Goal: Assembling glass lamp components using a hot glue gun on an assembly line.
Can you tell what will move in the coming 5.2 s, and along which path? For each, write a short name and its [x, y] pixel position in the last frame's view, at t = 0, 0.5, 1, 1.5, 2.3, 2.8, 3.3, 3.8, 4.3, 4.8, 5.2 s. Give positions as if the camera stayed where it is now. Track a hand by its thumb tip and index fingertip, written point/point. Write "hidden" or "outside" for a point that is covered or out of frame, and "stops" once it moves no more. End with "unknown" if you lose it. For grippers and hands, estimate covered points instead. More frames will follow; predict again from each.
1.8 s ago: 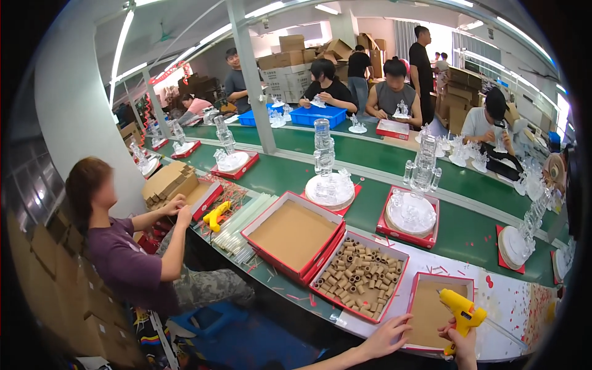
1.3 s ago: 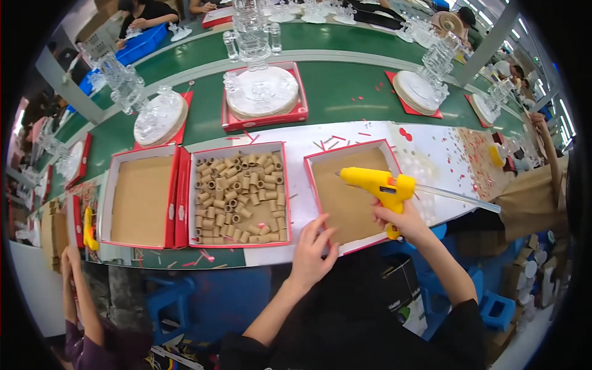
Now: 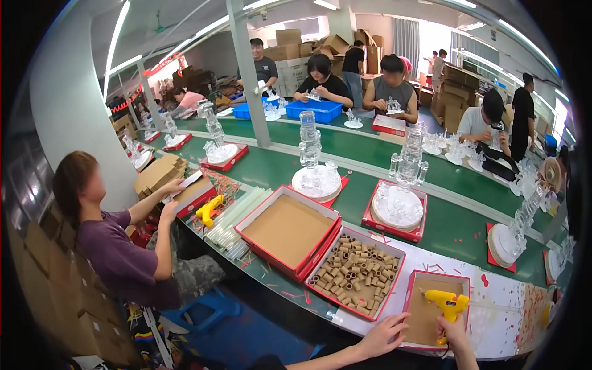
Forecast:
yellow hot glue gun: [449, 303] [474, 304] [486, 296] [487, 296] [477, 306] [479, 308] [464, 326] [463, 325] [492, 313] [492, 319] [484, 328]
right hand: [440, 318]/[442, 316] [456, 326]/[460, 317] [464, 320]/[465, 320] [464, 321]/[465, 322] [449, 343]/[451, 343] [451, 346]/[453, 344] [431, 365]/[433, 360] [430, 364]/[434, 361] [461, 367]/[462, 361] [463, 366]/[467, 363] [468, 367]/[472, 361]

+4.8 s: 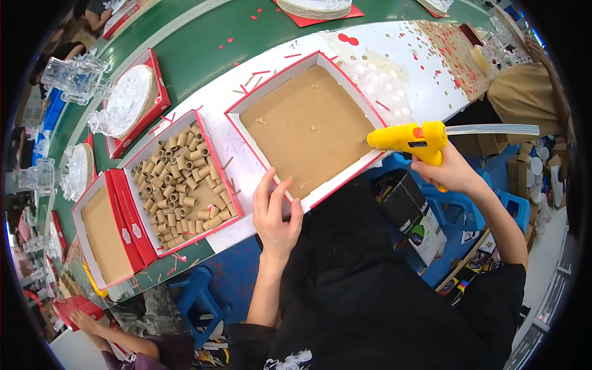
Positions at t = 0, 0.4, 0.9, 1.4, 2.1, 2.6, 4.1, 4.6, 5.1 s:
yellow hot glue gun: [414, 141] [408, 154] [407, 82] [409, 88] stops
clear glass lamp on round white base: [61, 175] [61, 175] [61, 175] [61, 175] [46, 179] [49, 146] [307, 83] [292, 101] [302, 115]
left hand: [291, 200]/[286, 182] [297, 197]/[290, 181] [292, 197]/[282, 179] [61, 194]/[50, 195] [28, 192]/[27, 197] [90, 276]/[80, 261] [283, 92]/[270, 70] [260, 105]/[257, 93] [246, 140]/[243, 133]
right hand: [414, 167]/[416, 159] [421, 159]/[420, 146] [416, 85]/[412, 97] [428, 99]/[423, 110] [425, 105]/[422, 115] [414, 96]/[411, 102] [406, 110]/[399, 112] [371, 155]/[370, 139] [366, 164]/[361, 151]

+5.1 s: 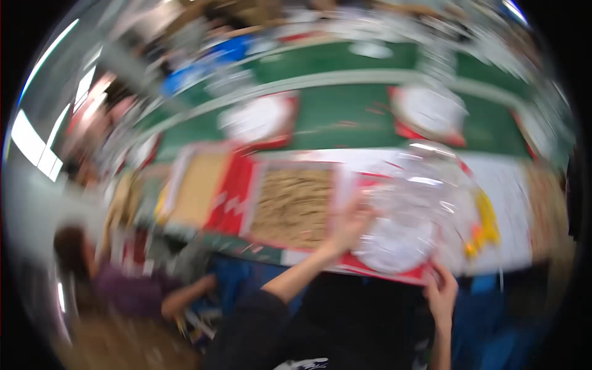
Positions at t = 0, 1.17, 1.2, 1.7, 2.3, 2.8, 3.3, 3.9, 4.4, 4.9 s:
shallow red cardboard box: [396, 231] [400, 234] [400, 234] [394, 229] [396, 230] [378, 231] [378, 301] [389, 268] [391, 220] [391, 220]
clear glass lamp on round white base: [407, 215] [427, 223] [428, 223] [421, 210] [421, 214] [405, 234] [390, 341] [423, 273] [395, 185] [395, 185]
left hand: [364, 209]/[364, 203] [394, 212]/[391, 201] [392, 209]/[391, 200] [359, 199]/[364, 185] [340, 276]/[354, 262] [339, 289]/[345, 283] [367, 283]/[382, 279] [324, 271]/[368, 272] [306, 233]/[307, 214] [319, 221]/[323, 209]
right hand: [426, 275]/[429, 264] [435, 229]/[437, 206] [435, 227]/[437, 204] [443, 230]/[442, 215] [443, 277]/[443, 267] [437, 250]/[483, 188] unknown

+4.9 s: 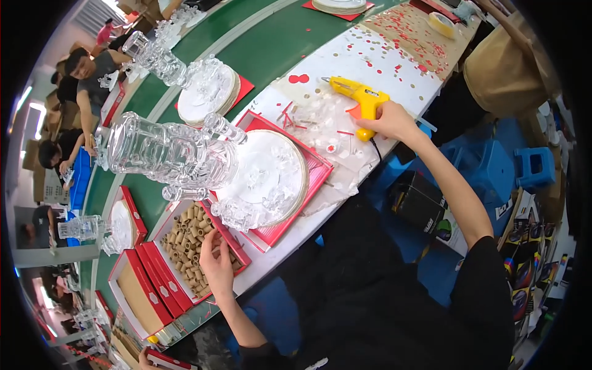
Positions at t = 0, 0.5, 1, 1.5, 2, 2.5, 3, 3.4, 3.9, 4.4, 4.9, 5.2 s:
yellow hot glue gun: [364, 100] [393, 123] [379, 214] [363, 234] [364, 233] [363, 229] [364, 234] [360, 239] [368, 114] [362, 115] stops
small cardboard tube: hidden [242, 262] [258, 248] [263, 249] [270, 252] [269, 254] [267, 254] [265, 254] [276, 249] [327, 233] [363, 198] [373, 177]
left hand: [223, 240]/[217, 228] [246, 263]/[226, 245] [266, 257]/[247, 239] [264, 257]/[256, 238] [271, 260]/[261, 241] [271, 262]/[259, 243] unknown
right hand: [361, 120]/[379, 121] [386, 158]/[383, 138] [387, 245]/[358, 215] [374, 260]/[347, 242] [372, 256]/[359, 254] [371, 254]/[358, 249] [371, 255]/[358, 251] [371, 255]/[355, 253] [376, 117]/[368, 128] [365, 202]/[354, 192] [369, 200]/[360, 194] [379, 178]/[372, 177]

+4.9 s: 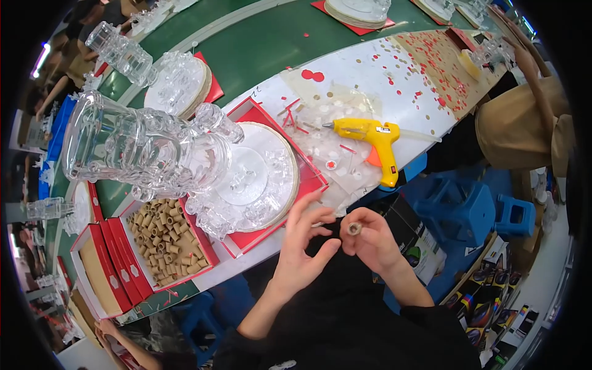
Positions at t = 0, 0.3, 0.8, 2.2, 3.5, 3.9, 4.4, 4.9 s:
yellow hot glue gun: [374, 138] [374, 138] [374, 138] [374, 138] [374, 138] [364, 137] [428, 192] [392, 232]
shallow red cardboard box: [255, 179] [255, 179] [251, 192] stops
small cardboard tube: [353, 228] [369, 209] [351, 200] [323, 227] [310, 218] [306, 217] [322, 220] [319, 217]
small white cap with red center: [331, 165] [331, 165] [329, 208] [311, 231] hidden hidden [310, 225] [307, 220]
left hand: [340, 241]/[334, 214] [318, 243]/[308, 212] [321, 234]/[321, 207] [312, 237]/[308, 222] [305, 226]/[306, 215] [304, 227]/[302, 217] [311, 230]/[309, 216] [306, 225]/[306, 210]
right hand: [359, 232]/[351, 223] [376, 213]/[367, 207] [357, 205]/[351, 195] [334, 232]/[329, 218] [356, 183]/[363, 168] [369, 156]/[387, 156] [413, 226]/[407, 190] [397, 261]/[384, 229]

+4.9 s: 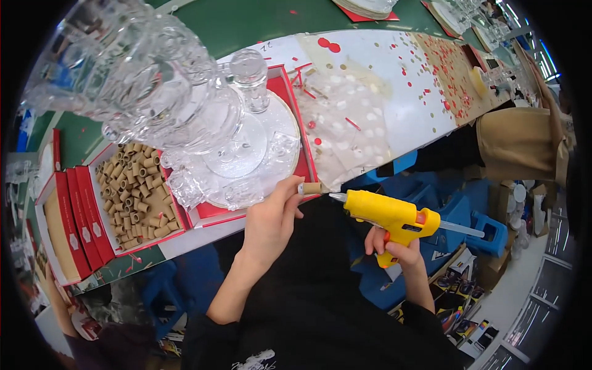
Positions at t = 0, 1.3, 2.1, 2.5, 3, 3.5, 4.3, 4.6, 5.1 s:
yellow hot glue gun: [390, 216] [382, 215] [379, 224] [408, 178] [407, 120] [404, 126] [399, 116] stops
shallow red cardboard box: [242, 153] [242, 153] [242, 153] [242, 153] [242, 153] [242, 153] [242, 153] [230, 118] [199, 27]
clear glass lamp on round white base: [194, 111] [194, 111] [194, 111] [194, 111] [194, 111] [194, 111] [194, 111] [213, 66] outside
left hand: [296, 195]/[298, 178] [295, 198]/[297, 181] [296, 198]/[296, 181] [294, 199]/[291, 183] [292, 195]/[295, 189] [303, 191]/[300, 184] [192, 159]/[62, 134] unknown
right hand: [388, 248]/[377, 212] [379, 246]/[368, 217] [369, 247]/[363, 224] [390, 196]/[389, 178] [392, 128]/[389, 120] [391, 132]/[388, 125] [387, 123]/[384, 116] stops

